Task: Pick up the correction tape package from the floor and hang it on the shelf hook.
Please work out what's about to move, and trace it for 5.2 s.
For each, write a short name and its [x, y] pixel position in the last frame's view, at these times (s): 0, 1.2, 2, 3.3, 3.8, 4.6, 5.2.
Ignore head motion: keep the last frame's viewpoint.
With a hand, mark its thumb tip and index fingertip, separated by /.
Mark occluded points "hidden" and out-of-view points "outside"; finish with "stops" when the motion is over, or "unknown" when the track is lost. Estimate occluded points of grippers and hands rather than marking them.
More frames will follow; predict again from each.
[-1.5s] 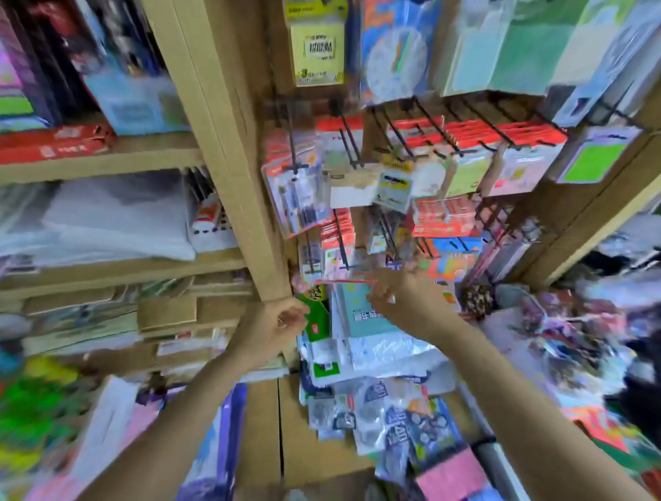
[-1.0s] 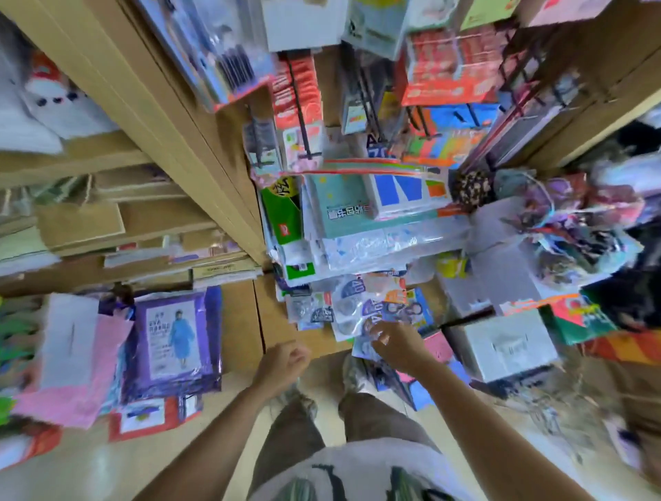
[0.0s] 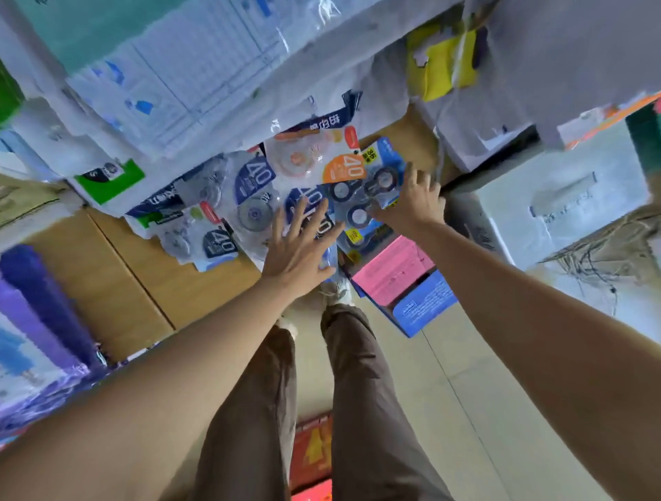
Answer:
blue correction tape value pack: [364, 194] [357, 236] [320, 226] [278, 225] [210, 177] hidden hidden
blue correction tape value pack: hidden hidden [374, 200] [358, 225] [427, 196] hidden hidden
left hand: [332, 269]/[337, 221] [328, 250]/[306, 195] [314, 245]/[299, 236] [278, 246]/[256, 248] [198, 225]/[164, 212] unknown
right hand: [368, 211]/[412, 167] [401, 230]/[393, 218] [382, 201]/[390, 189] [397, 199]/[396, 186] [491, 189]/[484, 172] unknown

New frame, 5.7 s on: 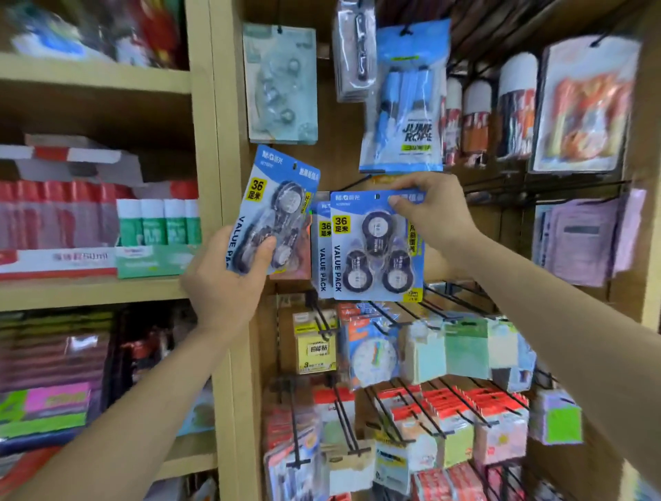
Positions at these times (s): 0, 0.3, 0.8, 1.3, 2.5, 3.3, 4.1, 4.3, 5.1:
blue correction tape value pack: [273, 212] [273, 223] [271, 222] [295, 231] [357, 247] [360, 261] stops
blue correction tape value pack: [377, 246] [362, 243] [354, 251] [375, 230] hidden hidden hidden hidden hidden
left hand: [266, 237]/[244, 230] [264, 247]/[239, 241] [263, 246]/[237, 239] [266, 252]/[251, 254] [245, 281]/[239, 231] [287, 479]/[293, 465] outside outside outside
right hand: [391, 194]/[390, 190] [379, 196]/[377, 191] [370, 208]/[381, 202] [309, 242]/[320, 217] [346, 267]/[358, 223] [367, 428]/[357, 408] outside outside outside

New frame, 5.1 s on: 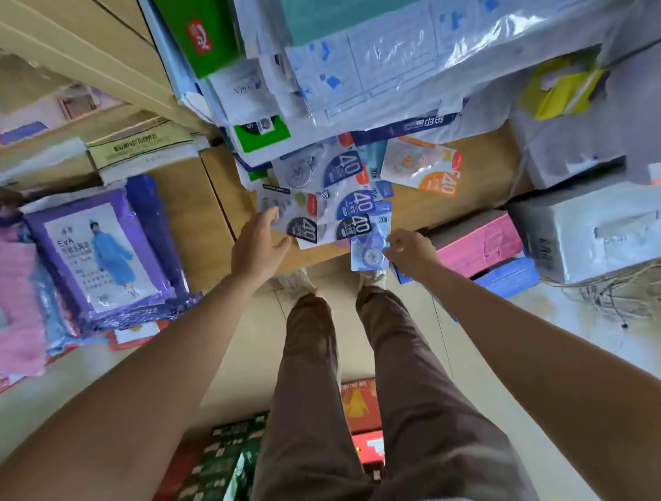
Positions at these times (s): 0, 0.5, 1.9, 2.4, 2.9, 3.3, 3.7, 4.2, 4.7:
black-and-white 40 correction tape pack: [287, 214] [296, 214] [298, 220] [338, 217] hidden hidden hidden hidden hidden
black-and-white 40 correction tape pack: [339, 227] [337, 228] [407, 233] [485, 243] hidden hidden hidden hidden hidden
left hand: [288, 238]/[276, 214] [294, 222]/[286, 178] [298, 238]/[288, 226] [335, 251]/[320, 243] unknown
right hand: [386, 252]/[386, 244] [355, 232]/[366, 226] [435, 218]/[430, 226] [487, 252]/[499, 250] unknown

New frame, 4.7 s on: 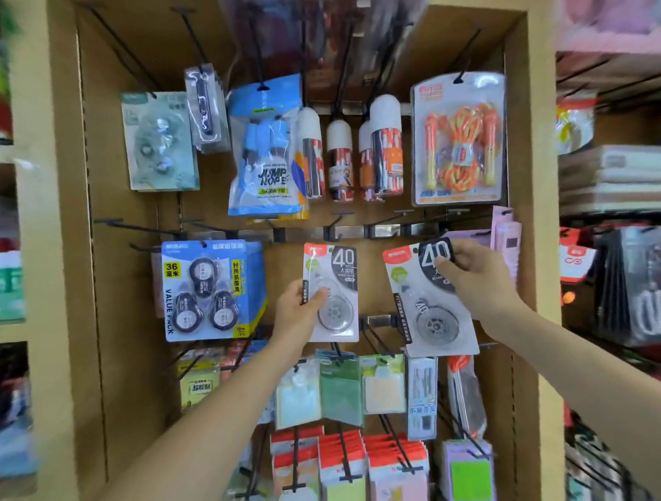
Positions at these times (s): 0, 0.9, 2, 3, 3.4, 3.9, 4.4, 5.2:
black-and-white 40 correction tape pack: [332, 292] [339, 283] [329, 279] [339, 278] [343, 269] [318, 278] stops
black-and-white 40 correction tape pack: [431, 297] [426, 293] [395, 321] [401, 323] [398, 325] [376, 278] [344, 275] [324, 281]
left hand: [325, 288]/[322, 283] [329, 280]/[329, 273] [319, 267]/[325, 262] [343, 282]/[341, 253] [348, 289]/[344, 260] [342, 352]/[338, 346] [342, 358]/[340, 340] [341, 359]/[340, 340]
right hand: [437, 257]/[433, 249] [440, 254]/[437, 245] [417, 290]/[416, 293] [424, 296]/[422, 298] [421, 297]/[420, 298] [395, 245]/[395, 244] [359, 238]/[357, 233] [343, 272]/[345, 237]

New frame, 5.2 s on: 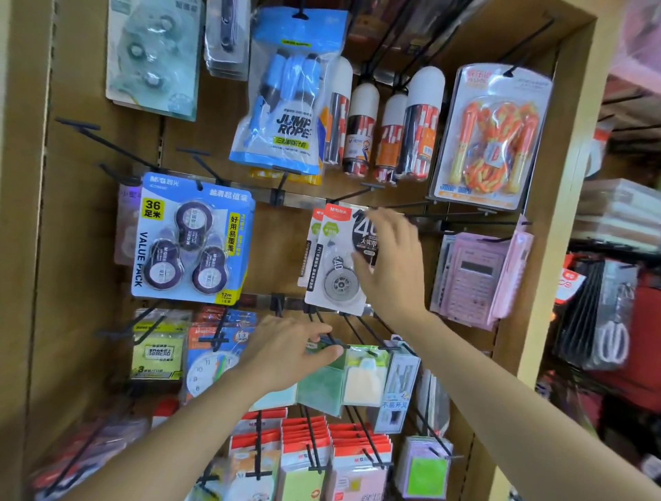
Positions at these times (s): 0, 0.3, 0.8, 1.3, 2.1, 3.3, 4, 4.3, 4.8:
black-and-white 40 correction tape pack: [342, 258] [335, 257] [328, 250] [322, 254] stops
left hand: [341, 347]/[333, 325] [341, 346]/[332, 323] [342, 348]/[331, 326] [344, 347]/[329, 327] outside outside outside unknown
right hand: [356, 252]/[367, 214] [328, 272]/[330, 235] [327, 269]/[322, 232] [370, 321]/[357, 298] outside outside outside outside outside

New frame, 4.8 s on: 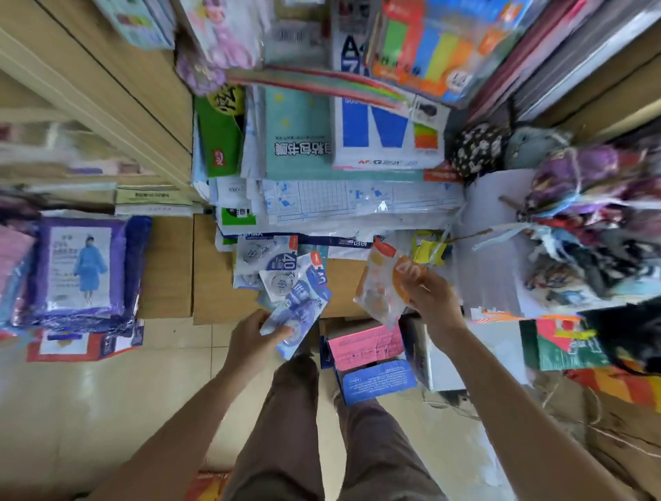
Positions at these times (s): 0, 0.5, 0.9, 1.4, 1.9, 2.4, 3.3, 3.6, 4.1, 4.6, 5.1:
orange 40 correction tape pack: [386, 282] [508, 230] hidden hidden hidden hidden hidden hidden hidden hidden hidden
purple-blue 30m correction tape pack: [296, 310] [326, 187] hidden hidden hidden hidden hidden hidden hidden hidden hidden
left hand: [290, 327]/[277, 334] [305, 249]/[285, 215] unknown
right hand: [399, 270]/[400, 283] [554, 213]/[539, 203] unknown

